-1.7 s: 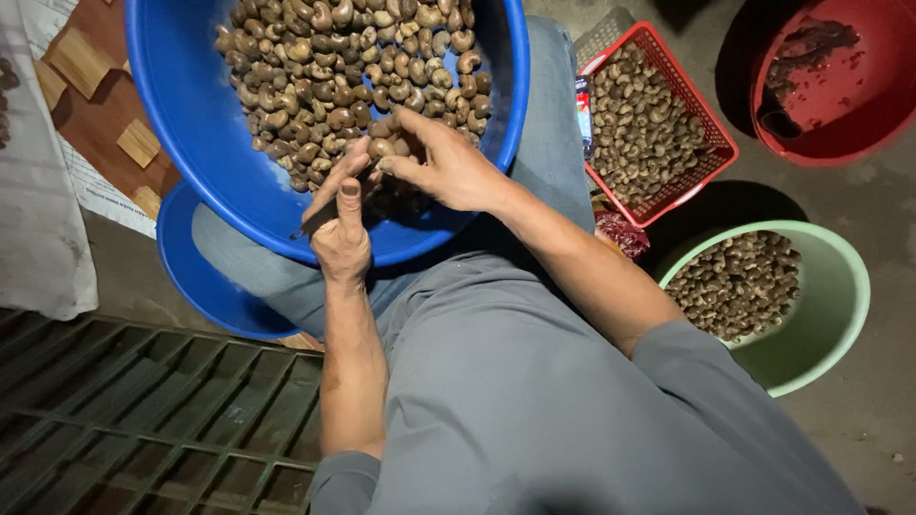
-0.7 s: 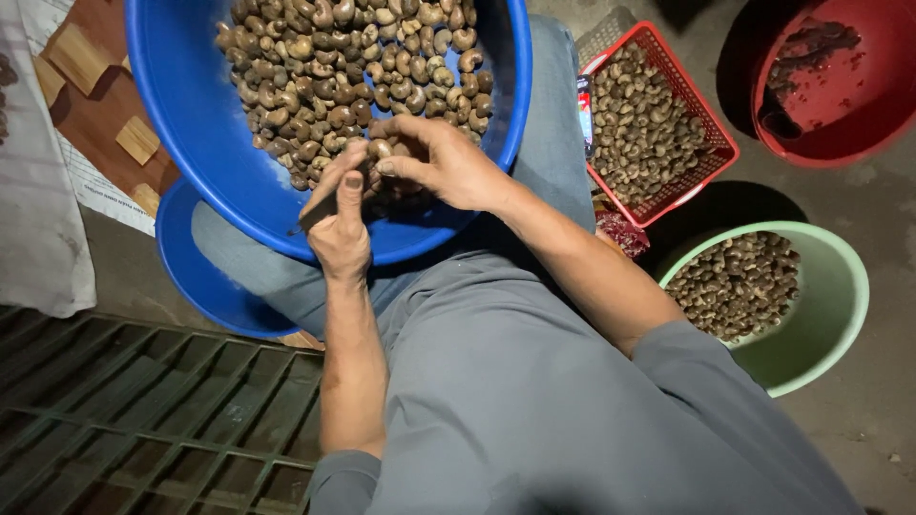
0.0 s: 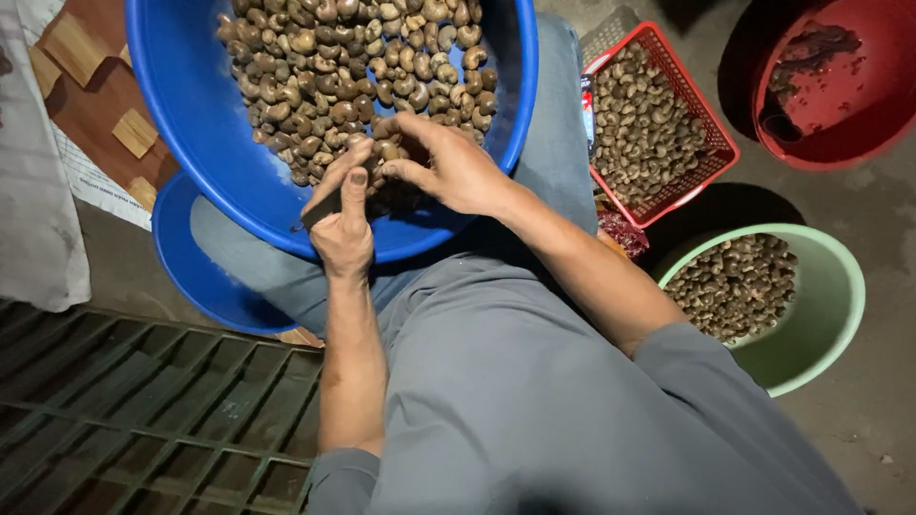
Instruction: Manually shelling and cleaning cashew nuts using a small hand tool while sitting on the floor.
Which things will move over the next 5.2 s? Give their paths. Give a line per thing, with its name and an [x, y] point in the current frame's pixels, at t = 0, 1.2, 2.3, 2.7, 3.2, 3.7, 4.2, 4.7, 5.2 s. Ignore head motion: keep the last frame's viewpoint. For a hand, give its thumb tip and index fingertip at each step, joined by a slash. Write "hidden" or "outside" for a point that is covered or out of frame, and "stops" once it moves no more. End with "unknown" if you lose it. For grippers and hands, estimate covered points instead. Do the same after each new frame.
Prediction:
small dark knife blade: [329, 202] [325, 191] [297, 197] [290, 198] [291, 195] [325, 193] [325, 201] stops
left hand: [357, 168]/[365, 151] [340, 166]/[352, 149] [299, 173]/[310, 145] [289, 172]/[299, 143] [290, 170]/[299, 140] [337, 167]/[351, 138] [347, 169]/[359, 142] [352, 169]/[364, 144] [361, 173]/[373, 148]
right hand: [388, 163]/[383, 140] [646, 110]/[663, 93] [412, 98]/[376, 81] [370, 103]/[343, 85] [362, 119]/[340, 77] [393, 147]/[376, 115] [397, 150]/[380, 111] [400, 153]/[381, 117] [401, 153]/[377, 123]

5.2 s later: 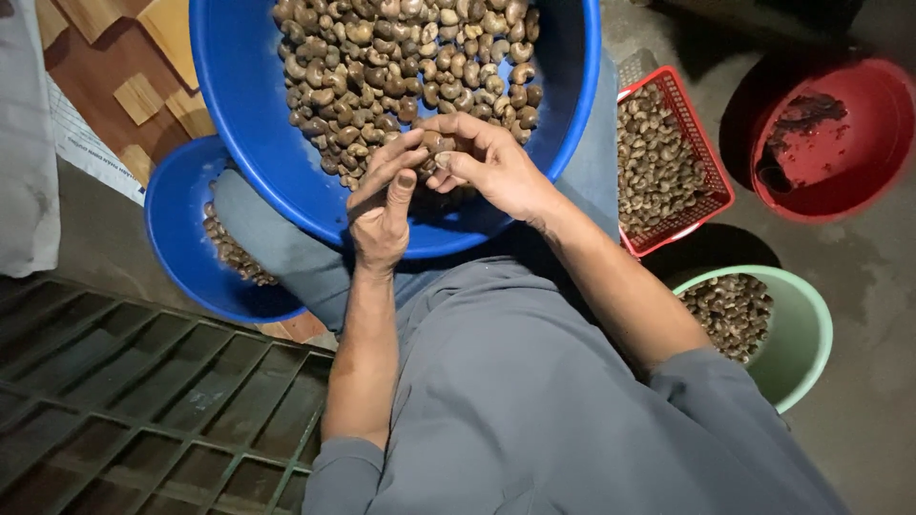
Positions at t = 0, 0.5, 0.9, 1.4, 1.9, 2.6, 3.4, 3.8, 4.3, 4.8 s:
left hand: [410, 170]/[423, 147] [408, 168]/[419, 146] [398, 163]/[409, 142] [390, 166]/[403, 143] [401, 168]/[415, 146] [407, 166]/[416, 146] [402, 164]/[413, 144] [393, 165]/[405, 146] [387, 156]/[398, 139] [399, 154]/[411, 139]
right hand: [445, 156]/[424, 124] [441, 155]/[422, 127] [441, 152]/[428, 132] [440, 142]/[424, 125] [439, 153]/[429, 124] [440, 161]/[430, 130] [436, 161]/[428, 144] [433, 162]/[427, 148] [629, 144]/[638, 123] [705, 292]/[703, 307]

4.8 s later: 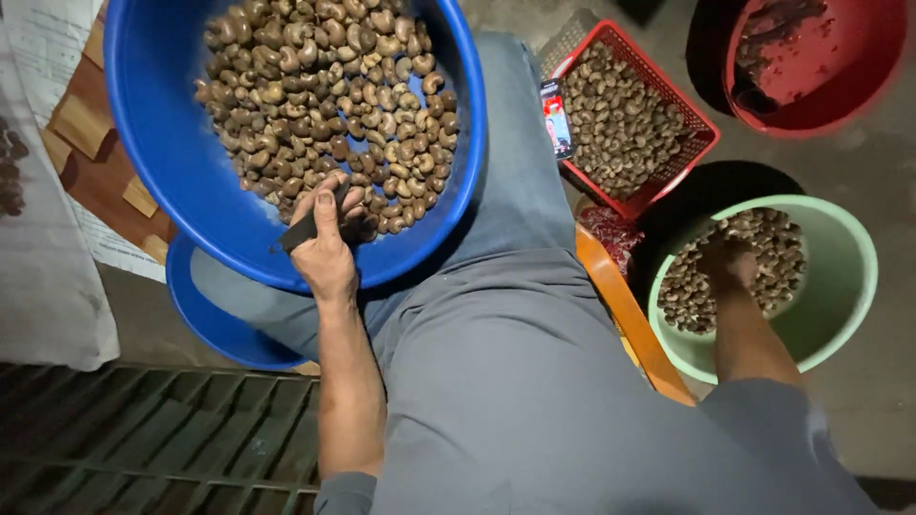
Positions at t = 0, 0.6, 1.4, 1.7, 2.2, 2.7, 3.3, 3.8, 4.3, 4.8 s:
small dark knife blade: [309, 225] [313, 220] [289, 235] [283, 236] [275, 236] [299, 238] stops
brown cashew nut: hidden hidden hidden hidden [319, 160] [340, 171] [347, 185] [336, 183] stops
left hand: [320, 195]/[332, 176] [321, 191]/[335, 174] [294, 207]/[310, 183] [281, 211]/[299, 182] [278, 210]/[284, 177] [316, 206]/[324, 177] [309, 208]/[317, 180] stops
right hand: [709, 239]/[713, 255] [614, 143]/[623, 132] [360, 123]/[323, 106] [350, 137]/[311, 118] [329, 161]/[322, 152] [358, 182]/[335, 159] [355, 192]/[334, 167] [350, 189]/[331, 165] [348, 188]/[333, 164] [348, 187]/[337, 160]

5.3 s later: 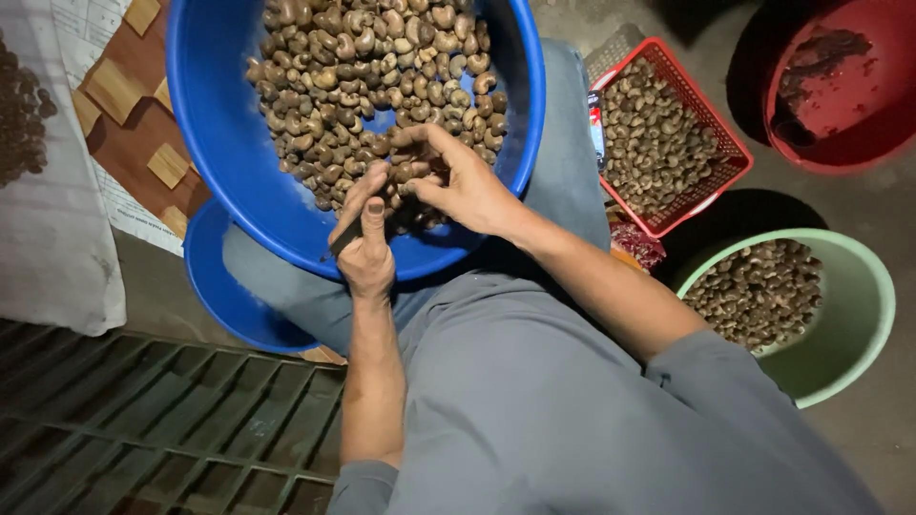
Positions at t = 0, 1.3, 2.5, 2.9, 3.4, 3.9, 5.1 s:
small dark knife blade: [358, 225] [366, 207] [380, 207] [379, 207] [378, 207] [378, 206] [367, 204]
left hand: [372, 199]/[378, 173] [382, 187]/[387, 165] [396, 185]/[402, 171] [396, 185]/[400, 173] [395, 186]/[401, 174] [395, 184]/[401, 172] [382, 184]/[395, 170]
right hand: [416, 182]/[401, 143] [765, 269]/[794, 264] [603, 143]/[601, 80] [607, 138]/[602, 86] [624, 115]/[605, 92] [615, 109]/[603, 85] [469, 80]/[443, 64]

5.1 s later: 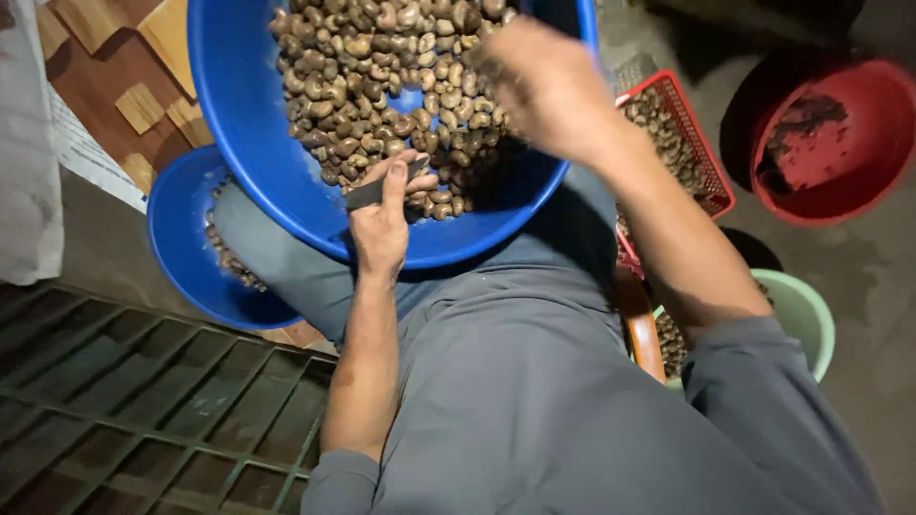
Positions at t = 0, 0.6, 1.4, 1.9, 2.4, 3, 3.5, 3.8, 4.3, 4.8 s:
small dark knife blade: [378, 187] [376, 186] [384, 203] [380, 201] [387, 213] [377, 210] [385, 219] [385, 226] stops
left hand: [398, 169]/[411, 156] [394, 170]/[409, 153] [395, 180]/[414, 150] [389, 186]/[394, 165] [403, 191]/[412, 168] [387, 186]/[399, 167] [404, 193]/[418, 174] [408, 195]/[421, 173] [416, 197]/[427, 176] [419, 197]/[425, 176]
right hand: [511, 77]/[489, 55] [465, 118]/[461, 96] [435, 172]/[424, 163] [433, 183]/[422, 164] [436, 192]/[438, 168] [438, 184]/[430, 158] [442, 185]/[435, 161] [445, 189]/[442, 158] [448, 192]/[448, 165] [453, 187]/[451, 165]

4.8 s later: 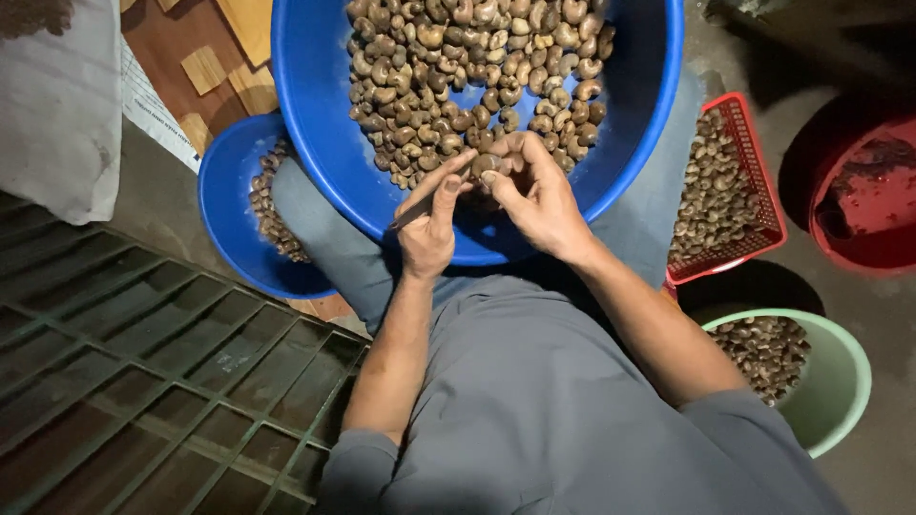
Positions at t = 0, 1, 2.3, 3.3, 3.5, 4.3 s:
small dark knife blade: [421, 207] [422, 204] [417, 205] [422, 188] [417, 190] [369, 192]
left hand: [457, 179]/[466, 158] [453, 180]/[467, 158] [450, 176]/[463, 159] [445, 168]/[452, 148] [440, 170]/[451, 150] [391, 163]/[398, 138]
right hand: [491, 174]/[492, 152] [494, 171]/[493, 148] [491, 178]/[482, 149] [748, 292]/[764, 296] [774, 309]/[787, 309] [468, 122]/[453, 98]

